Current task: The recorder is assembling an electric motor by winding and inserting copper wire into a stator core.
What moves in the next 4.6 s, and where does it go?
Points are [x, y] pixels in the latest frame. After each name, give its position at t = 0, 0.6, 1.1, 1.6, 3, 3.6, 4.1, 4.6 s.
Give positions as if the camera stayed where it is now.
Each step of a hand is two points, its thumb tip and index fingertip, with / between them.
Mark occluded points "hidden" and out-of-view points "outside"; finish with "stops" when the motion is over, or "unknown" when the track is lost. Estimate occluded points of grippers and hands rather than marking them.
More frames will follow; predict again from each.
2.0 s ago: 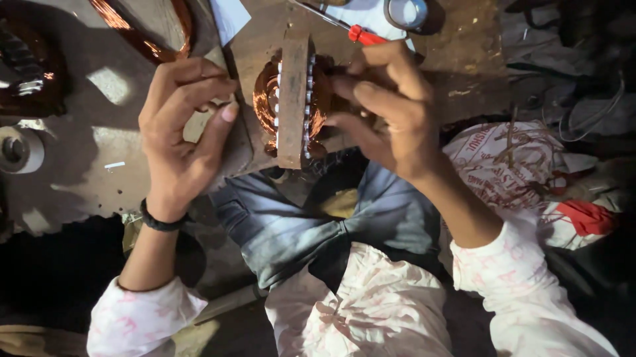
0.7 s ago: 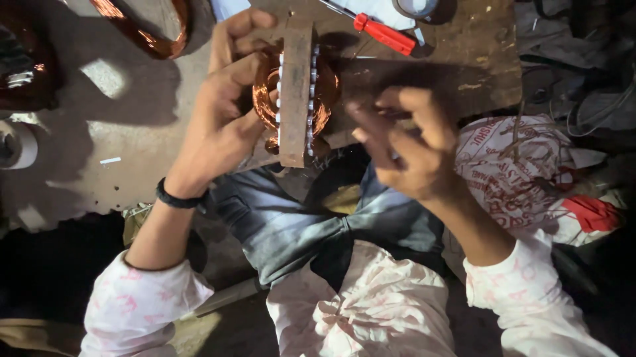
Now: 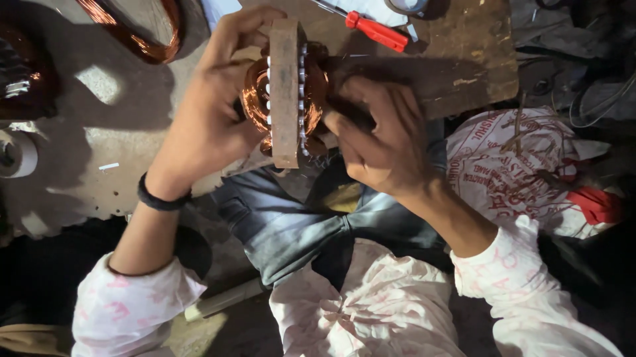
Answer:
stator core with copper windings: [285, 94] [291, 93] [289, 93] [286, 94] [283, 94] [295, 97] [287, 98] [303, 94]
left hand: [287, 120]/[298, 77] [296, 110]/[302, 88] [279, 104]/[290, 71] [285, 115]/[293, 97] [251, 101]/[270, 82] [256, 109]/[268, 85] [248, 128]/[257, 81] [263, 105]/[278, 82]
right hand: [344, 129]/[329, 114] [327, 105]/[334, 83] [322, 107]/[336, 99] [343, 109]/[345, 105] [316, 119]/[332, 102] [337, 113]/[353, 109] [337, 123]/[337, 106] [341, 106]/[360, 115]

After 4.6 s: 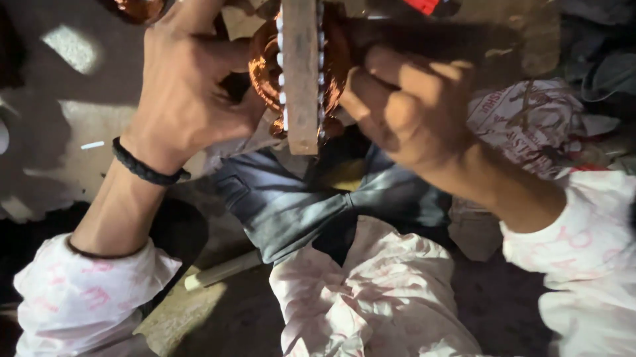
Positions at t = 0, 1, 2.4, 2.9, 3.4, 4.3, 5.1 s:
stator core with copper windings: [300, 67] [290, 61] [266, 63] [275, 70] [263, 66] [271, 70] [282, 68]
left hand: [254, 80]/[271, 53] [266, 87]/[266, 46] [268, 86]/[266, 48] [274, 79]/[265, 50] [251, 77]/[241, 73] [257, 92]/[257, 75] [301, 162]/[283, 70]
right hand: [343, 81]/[365, 92] [355, 77]/[356, 70] [314, 75]/[322, 59] [317, 88]/[346, 85] [325, 83]/[319, 69] [331, 87]/[329, 75] [403, 41]/outside

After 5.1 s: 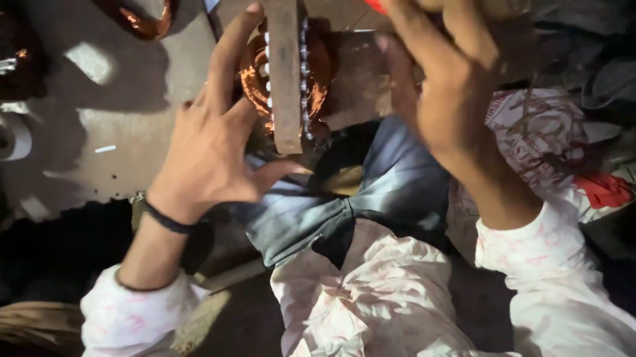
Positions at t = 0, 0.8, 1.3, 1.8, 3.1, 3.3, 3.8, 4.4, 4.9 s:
red-handled screwdriver: [374, 4] [375, 136] [353, 123] [354, 119] [364, 158] [348, 135] [368, 151] [377, 142] [344, 121]
left hand: [303, 163]/[287, 76] [277, 143]/[280, 64] [276, 146]/[277, 62] [280, 140]/[275, 75] [285, 146]/[269, 68] [284, 144]/[271, 67] [286, 152]/[272, 99] [285, 144]/[267, 84] [274, 143]/[277, 89]
right hand: [401, 49]/outside [392, 151]/[378, 118] [362, 131]/[361, 129] [365, 141]/[365, 124] [352, 148]/[343, 136] [351, 143]/[353, 143] [366, 144]/[352, 130] [359, 128]/[357, 124] [359, 142]/[346, 129]

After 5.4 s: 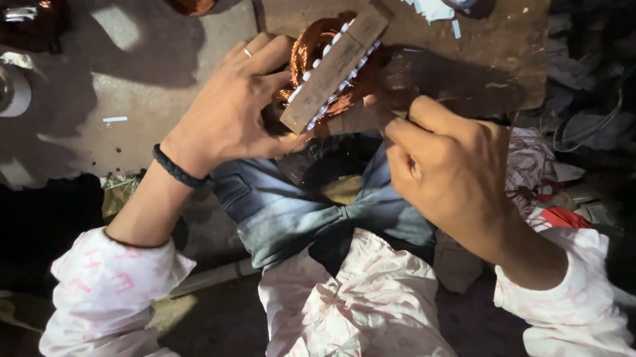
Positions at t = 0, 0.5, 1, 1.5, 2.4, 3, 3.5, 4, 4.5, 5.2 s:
red-handled screwdriver: [397, 144] [377, 118] [411, 27] [411, 22] stops
left hand: [302, 143]/[306, 81] [301, 138]/[308, 79] [306, 140]/[302, 80] [307, 139]/[299, 87] [313, 139]/[301, 91] [308, 140]/[302, 87] [314, 143]/[302, 90] [317, 139]/[309, 86] [318, 144]/[315, 87] [306, 140]/[310, 85]
right hand: [397, 140]/[390, 134] [392, 146]/[382, 135] [411, 79]/[425, 51] [354, 94]/[361, 24] [363, 112]/[370, 110] [397, 139]/[398, 100] [408, 125]/[414, 104] [367, 100]/[371, 103] [348, 102]/[354, 92] [360, 101]/[363, 94]

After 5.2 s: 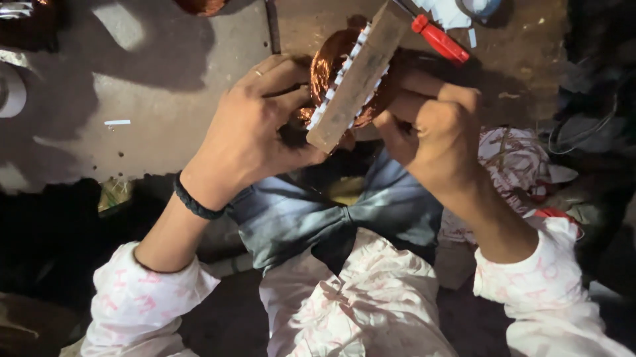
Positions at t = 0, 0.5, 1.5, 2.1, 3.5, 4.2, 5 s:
stator core with copper windings: [356, 77] [366, 73] [382, 76] [373, 74] [368, 75] [369, 75] [358, 60]
left hand: [318, 149]/[324, 94] [332, 99]/[327, 37] [334, 84]/[362, 47] [332, 81]/[360, 44] [358, 93]/[360, 35] [363, 103]/[361, 45] [406, 29]/[380, 17]
right hand: [374, 111]/[377, 104] [380, 121]/[381, 111] [399, 115]/[396, 97] [382, 112]/[384, 103] [392, 120]/[381, 107] [387, 135]/[373, 115] [354, 130]/[329, 98]

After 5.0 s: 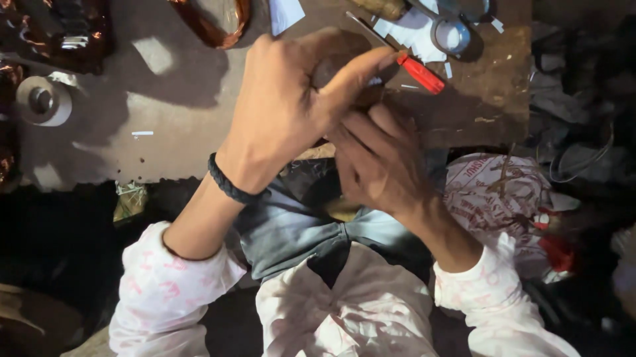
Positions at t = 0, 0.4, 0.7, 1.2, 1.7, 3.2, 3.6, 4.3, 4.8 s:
stator core with copper windings: [346, 87] [336, 97] [333, 95] [341, 103] [345, 109] [325, 108] [320, 111] [316, 111] [354, 105]
left hand: [380, 62]/[362, 53] [378, 46]/[368, 52] [349, 15]/[359, 38] [384, 77]/[373, 69] [382, 116]/[376, 85] [329, 66]/[332, 57] [313, 58]/[319, 62] [323, 85]/[319, 72] [335, 177]/[289, 124]
right hand: [345, 147]/[322, 119] [342, 148]/[335, 114] [344, 133]/[331, 125] [375, 143]/[338, 132] [419, 126]/[409, 106] [326, 167]/[311, 142] [334, 153]/[315, 140] [447, 149]/[434, 108] [355, 161]/[360, 128]

